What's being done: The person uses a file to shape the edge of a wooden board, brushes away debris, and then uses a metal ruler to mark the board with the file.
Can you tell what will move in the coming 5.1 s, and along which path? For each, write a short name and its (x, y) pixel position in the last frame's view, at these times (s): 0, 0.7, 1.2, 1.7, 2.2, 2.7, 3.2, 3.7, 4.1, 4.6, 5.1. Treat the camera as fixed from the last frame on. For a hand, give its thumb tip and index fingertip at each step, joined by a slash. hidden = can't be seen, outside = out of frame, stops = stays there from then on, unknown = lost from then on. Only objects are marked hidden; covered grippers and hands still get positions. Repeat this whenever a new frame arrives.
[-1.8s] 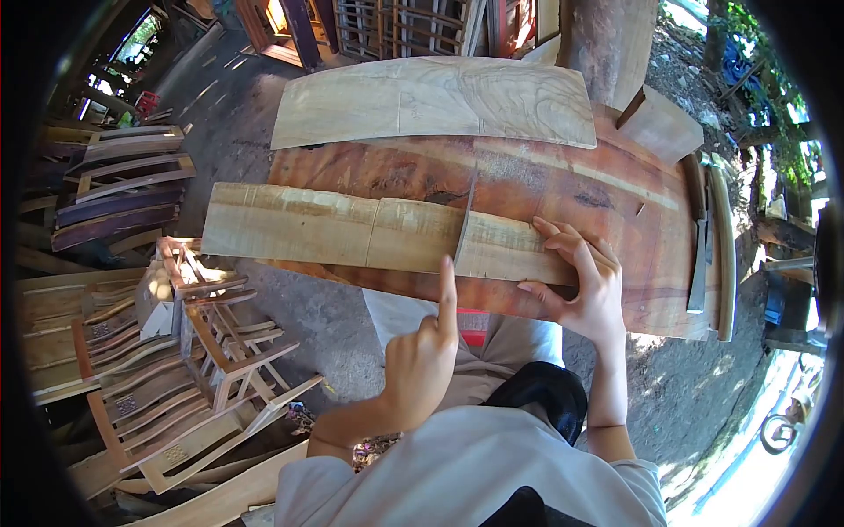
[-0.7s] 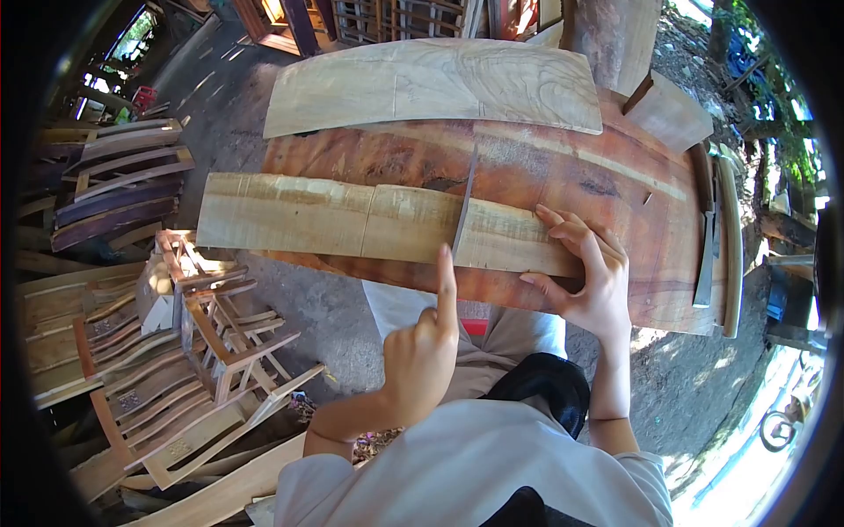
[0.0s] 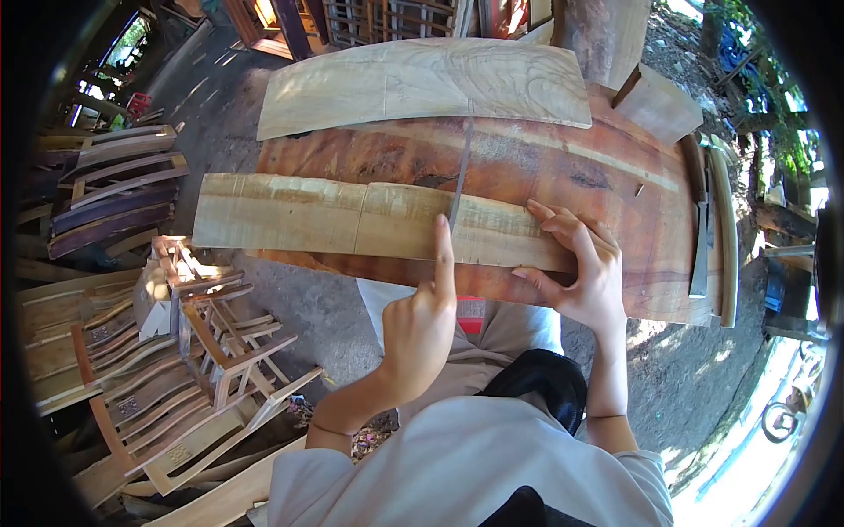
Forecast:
thin flat metal file blade: (462, 175) (453, 211) (451, 213) (451, 211) (451, 205) (456, 183) (456, 200) (458, 206) (456, 215) stops
left hand: (436, 283)/(437, 222) (430, 310)/(428, 260) (430, 314)/(427, 266) (432, 312)/(427, 262) (434, 310)/(427, 259) (428, 294)/(427, 220) (433, 306)/(430, 237) (430, 312)/(433, 249) (423, 330)/(427, 266) (420, 327)/(426, 264) (423, 320)/(428, 256)

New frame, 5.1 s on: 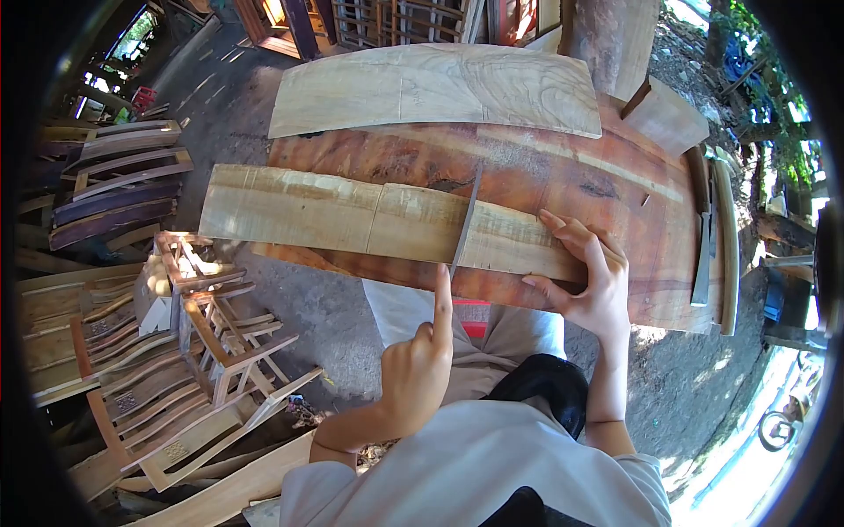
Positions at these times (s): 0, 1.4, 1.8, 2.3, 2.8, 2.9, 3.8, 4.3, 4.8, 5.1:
thin flat metal file blade: (467, 221) (469, 208) (471, 204) (470, 199) (471, 198) (469, 208) (472, 203) (464, 216) (459, 219) (465, 205)
left hand: (433, 322)/(441, 259) (441, 309)/(443, 253) (444, 304)/(445, 246) (447, 305)/(447, 250) (446, 304)/(447, 249) (444, 312)/(443, 258) (450, 308)/(446, 261) (445, 315)/(442, 271) (447, 319)/(437, 272) (446, 305)/(443, 257)

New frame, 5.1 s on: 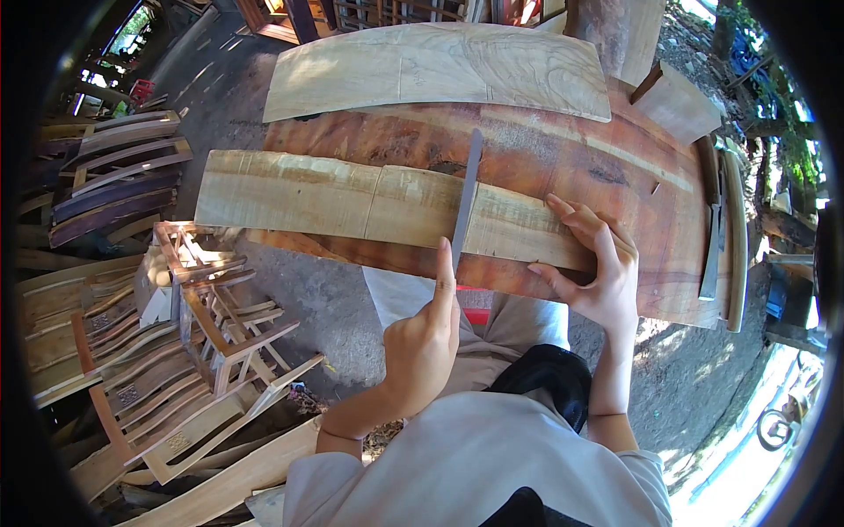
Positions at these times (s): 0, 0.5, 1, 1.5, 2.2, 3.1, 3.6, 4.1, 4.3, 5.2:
thin flat metal file blade: (468, 188) (468, 190) (470, 177) (473, 172) (469, 194) (471, 211) (466, 208) (467, 208) (472, 195) (475, 184)
left hand: (447, 293)/(445, 243) (447, 296)/(444, 246) (449, 286)/(446, 234) (448, 281)/(445, 232) (445, 295)/(443, 250) (433, 311)/(436, 247) (429, 310)/(427, 249) (436, 308)/(431, 249) (446, 302)/(443, 238) (445, 298)/(451, 239)

